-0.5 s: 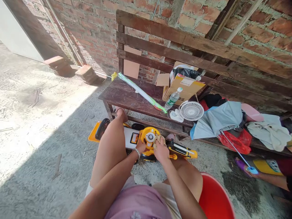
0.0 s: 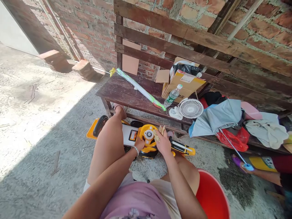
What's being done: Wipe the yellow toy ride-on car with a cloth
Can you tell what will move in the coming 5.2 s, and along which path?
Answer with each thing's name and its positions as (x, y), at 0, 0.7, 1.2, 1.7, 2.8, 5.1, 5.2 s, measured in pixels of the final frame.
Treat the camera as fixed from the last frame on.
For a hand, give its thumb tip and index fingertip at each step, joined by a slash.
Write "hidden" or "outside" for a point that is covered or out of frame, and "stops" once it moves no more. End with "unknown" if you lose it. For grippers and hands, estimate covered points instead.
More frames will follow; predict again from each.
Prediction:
yellowish-beige cloth: (160, 134) (154, 142) (156, 141) (155, 127) (161, 129) (163, 141) (164, 140)
right hand: (157, 141)/(156, 132) (154, 149)/(151, 142) (155, 146)/(153, 136) (154, 134)/(151, 131) (157, 135)/(155, 129) (159, 151)/(156, 144) (161, 148)/(159, 140)

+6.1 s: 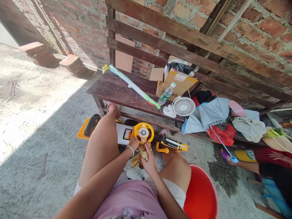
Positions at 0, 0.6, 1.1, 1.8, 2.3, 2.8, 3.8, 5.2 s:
yellowish-beige cloth: (141, 155) (165, 135) (178, 137) (173, 142) (165, 139) (190, 148) (183, 151) (165, 148)
right hand: (143, 158)/(144, 144) (162, 138)/(164, 131) (176, 140)/(177, 134) (173, 148)/(173, 138) (163, 144)/(163, 136) (189, 145)/(190, 144) (182, 150)/(184, 146) (164, 155)/(164, 146)

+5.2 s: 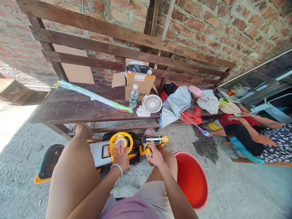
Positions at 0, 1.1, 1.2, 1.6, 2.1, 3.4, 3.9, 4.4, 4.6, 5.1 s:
yellowish-beige cloth: (149, 150) (159, 147) (162, 145) (150, 138) (153, 133) (174, 145) (167, 145) (159, 145) (156, 145) (160, 145)
right hand: (150, 157)/(147, 148) (159, 150)/(159, 143) (162, 146)/(162, 141) (148, 138)/(149, 137) (156, 139)/(155, 137) (174, 143)/(173, 142) unknown

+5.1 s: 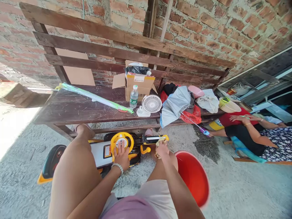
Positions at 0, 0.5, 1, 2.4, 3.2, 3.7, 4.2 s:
yellowish-beige cloth: (160, 145) (153, 142) (151, 142) (143, 134) (135, 132) (135, 141) (137, 146)
right hand: (158, 147)/(160, 142) (153, 145)/(151, 140) (152, 143)/(152, 140) (141, 137)/(143, 134) (134, 134)/(133, 131) (134, 146)/(135, 138) (135, 148)/(135, 140)

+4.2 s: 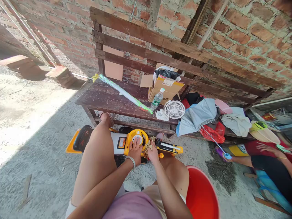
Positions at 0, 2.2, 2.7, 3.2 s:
right hand: (147, 147)/(148, 140) (154, 142)/(152, 141) (159, 141)/(151, 140) (157, 142)/(150, 141)

